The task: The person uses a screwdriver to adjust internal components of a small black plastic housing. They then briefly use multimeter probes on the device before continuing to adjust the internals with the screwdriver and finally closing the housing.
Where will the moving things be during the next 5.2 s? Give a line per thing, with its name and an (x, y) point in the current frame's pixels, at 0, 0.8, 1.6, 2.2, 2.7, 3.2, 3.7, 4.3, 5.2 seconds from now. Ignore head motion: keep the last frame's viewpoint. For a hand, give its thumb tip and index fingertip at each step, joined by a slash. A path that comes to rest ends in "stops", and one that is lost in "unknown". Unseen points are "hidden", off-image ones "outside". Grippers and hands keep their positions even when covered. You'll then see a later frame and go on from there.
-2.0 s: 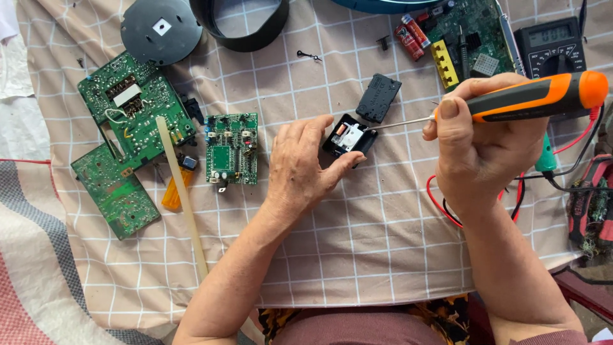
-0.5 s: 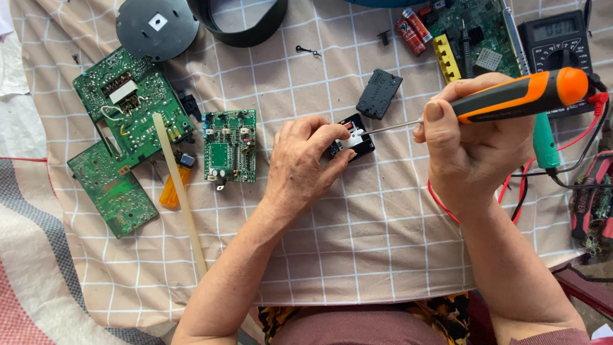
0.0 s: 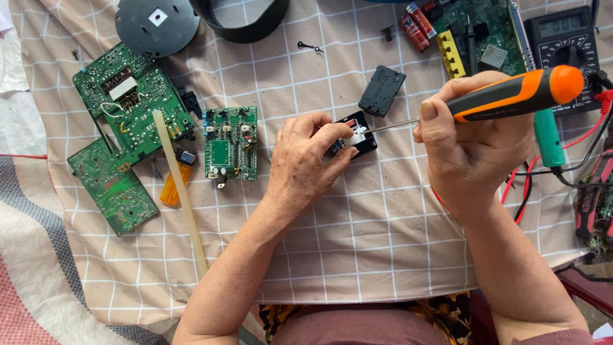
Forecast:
orange and black screwdriver: (493, 101) (483, 111) (468, 105) (466, 90) (471, 93) (469, 98) (468, 105) (482, 96) (397, 95)
left hand: (351, 151)/(349, 132) (350, 150)/(347, 132) (349, 150)/(348, 132) (349, 150)/(348, 132) (350, 149)/(348, 132) (350, 149)/(348, 132) (350, 149)/(349, 132) (350, 150)/(348, 131) (356, 149)/(339, 122)
right hand: (433, 98)/(456, 93) (427, 104)/(447, 100) (416, 117)/(430, 95) (431, 108)/(472, 69) (426, 110)/(491, 52) (418, 116)/(488, 59) (423, 117)/(463, 75) (445, 103)/(483, 69) (392, 111)/(408, 63)

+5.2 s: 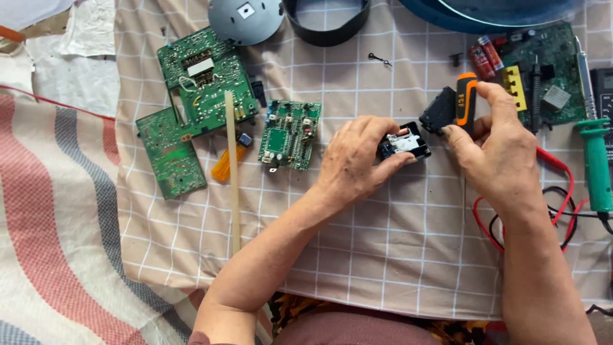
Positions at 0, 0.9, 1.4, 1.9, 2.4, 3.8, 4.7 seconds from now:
orange and black screwdriver: (465, 113) (505, 115) stops
small black plastic housing: (404, 144) (407, 144) (408, 143) (390, 142) (380, 135) (382, 136) (384, 137)
black plastic cover: (440, 110) (440, 110) (440, 110) (440, 110) (440, 110) (437, 104) (463, 94)
left hand: (410, 158)/(398, 130) (373, 117)/(377, 109) (375, 114)/(375, 100) (367, 112)/(400, 118) (356, 105)/(397, 108) (361, 104)/(400, 109) (361, 107)/(397, 110)
right hand: (449, 129)/(474, 88) (397, 157)/(444, 101) (384, 164)/(421, 111) (394, 156)/(415, 112) outside (423, 129)/(436, 101) (437, 113)/(474, 87)

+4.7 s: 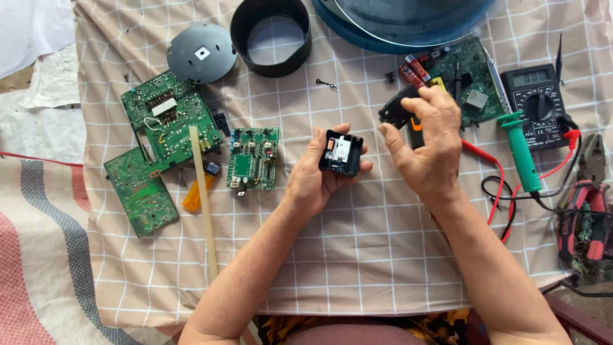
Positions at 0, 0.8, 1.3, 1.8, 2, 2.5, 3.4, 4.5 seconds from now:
small black plastic housing: (341, 153) (351, 159) (354, 162) (355, 160) (354, 161) (357, 164) (359, 157) (363, 159)
black plastic cover: (397, 108) (392, 119) (385, 126) (391, 120) (395, 118) (399, 116) (404, 117) (384, 158)
left hand: (316, 129)/(348, 128) (328, 139)/(341, 128) (343, 142)/(353, 127) (335, 140)/(346, 128) (335, 140)/(348, 130) (332, 143)/(350, 135) (309, 129)/(353, 126) (305, 134)/(357, 131)
right hand: (380, 127)/(404, 102) (379, 132)/(394, 110) (378, 135)/(389, 110) (381, 134)/(393, 108) (380, 134)/(394, 107) (383, 135)/(400, 107) (385, 134)/(402, 108) (375, 184)/(397, 147)

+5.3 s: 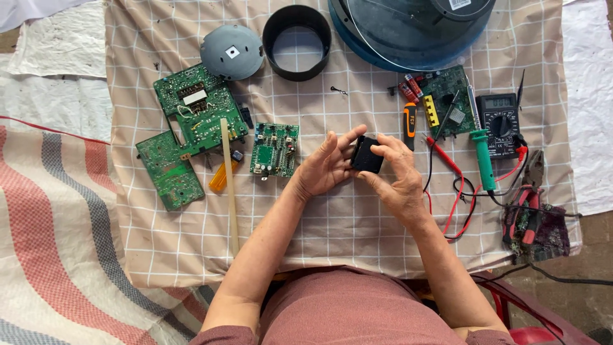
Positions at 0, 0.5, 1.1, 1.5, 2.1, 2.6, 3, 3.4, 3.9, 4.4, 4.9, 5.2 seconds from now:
black plastic cover: (369, 155) (368, 156) (370, 156) (376, 157) (377, 156) (374, 159) (370, 157) (369, 158) (369, 156) (390, 122) (387, 135) (387, 135)
left hand: (329, 133)/(365, 129) (333, 136)/(364, 131) (354, 154)/(364, 130) (356, 155)/(364, 131) (354, 152)/(363, 133) (352, 149)/(363, 132) (353, 148)/(365, 130) (355, 148)/(366, 130) (355, 150)/(366, 130) (353, 150)/(364, 130) (354, 152)/(365, 132) (359, 154)/(364, 131)
right hand: (358, 174)/(374, 147) (356, 174)/(370, 145) (356, 173)/(369, 144) (355, 173)/(369, 146) (357, 174)/(372, 146) (357, 174)/(372, 147) (359, 174)/(375, 146) (360, 171)/(376, 145) (361, 172)/(377, 145) (383, 133)/(398, 117) (401, 156)/(411, 144) (383, 167)/(391, 155)

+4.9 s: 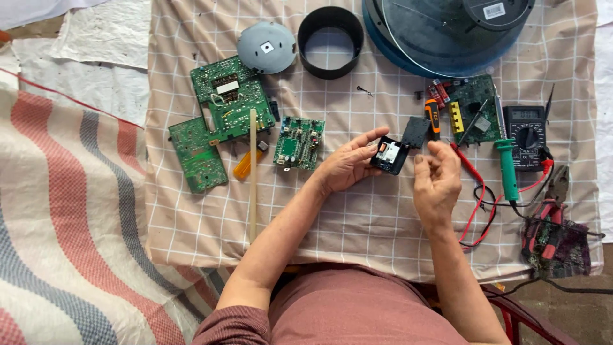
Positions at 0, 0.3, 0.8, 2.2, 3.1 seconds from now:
small black plastic housing: (389, 155) (391, 159) (385, 161) (377, 127) (377, 127)
hot glue stick: (253, 174) (253, 174) (253, 174) (187, 143) (185, 152)
small amber-handled screwdriver: (245, 165) (245, 165) (245, 165) (245, 165) (268, 178)
left hand: (376, 149)/(387, 131) (380, 152)/(386, 131) (353, 177)/(343, 149) (182, 150)/(175, 139) (272, 186)/(266, 167)
right hand: (421, 157)/(432, 145) (402, 167)/(411, 156) (397, 168)/(406, 157) (389, 154)/(393, 147) (384, 159)/(389, 151)

